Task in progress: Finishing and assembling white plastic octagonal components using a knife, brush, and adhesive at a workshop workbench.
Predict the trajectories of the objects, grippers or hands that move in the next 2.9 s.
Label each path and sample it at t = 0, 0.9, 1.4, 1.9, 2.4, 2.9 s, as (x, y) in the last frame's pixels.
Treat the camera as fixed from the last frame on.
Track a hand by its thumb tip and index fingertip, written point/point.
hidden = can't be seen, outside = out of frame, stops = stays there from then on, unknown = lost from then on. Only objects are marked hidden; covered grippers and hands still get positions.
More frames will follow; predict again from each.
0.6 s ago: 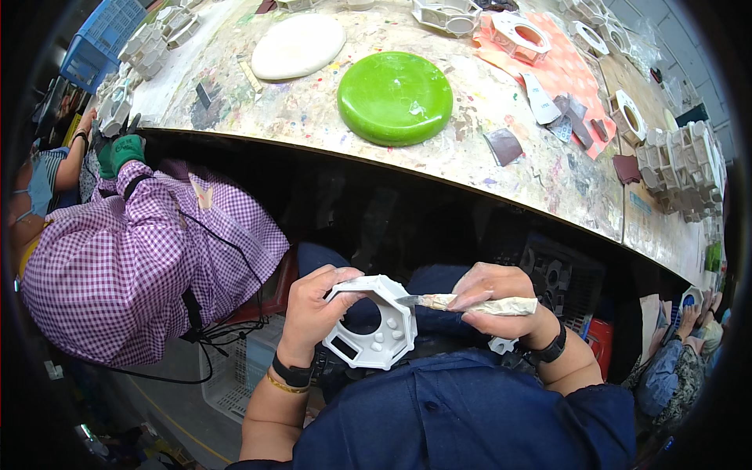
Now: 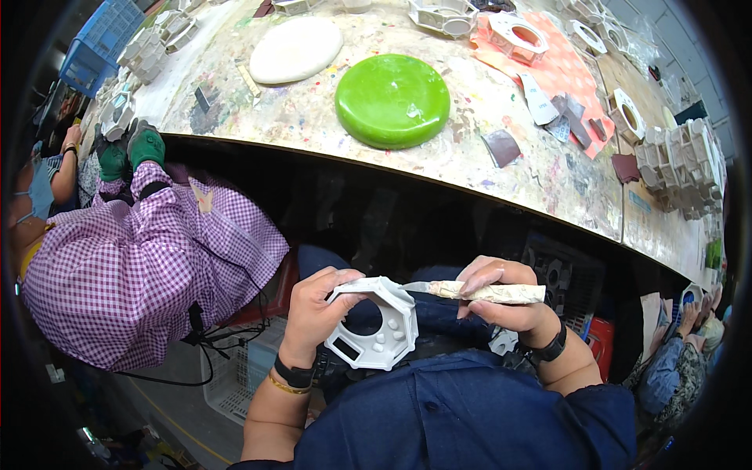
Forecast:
white octagonal plastic component: (372, 323) (375, 307) (369, 308) (366, 317) (370, 326) (370, 325)
knife with tape-wrapped handle: (475, 291) (475, 151) (491, 153) (467, 273) (460, 299) (460, 297)
left hand: (362, 296)/(362, 278) (358, 285)/(380, 261) (366, 285)/(374, 264) (363, 293)/(371, 273) (368, 300)/(374, 281) (367, 299)/(375, 278)
right hand: (470, 312)/(468, 301) (440, 150)/(443, 132) (470, 153)/(459, 149) (458, 281)/(443, 270) (442, 309)/(430, 297) (441, 307)/(429, 298)

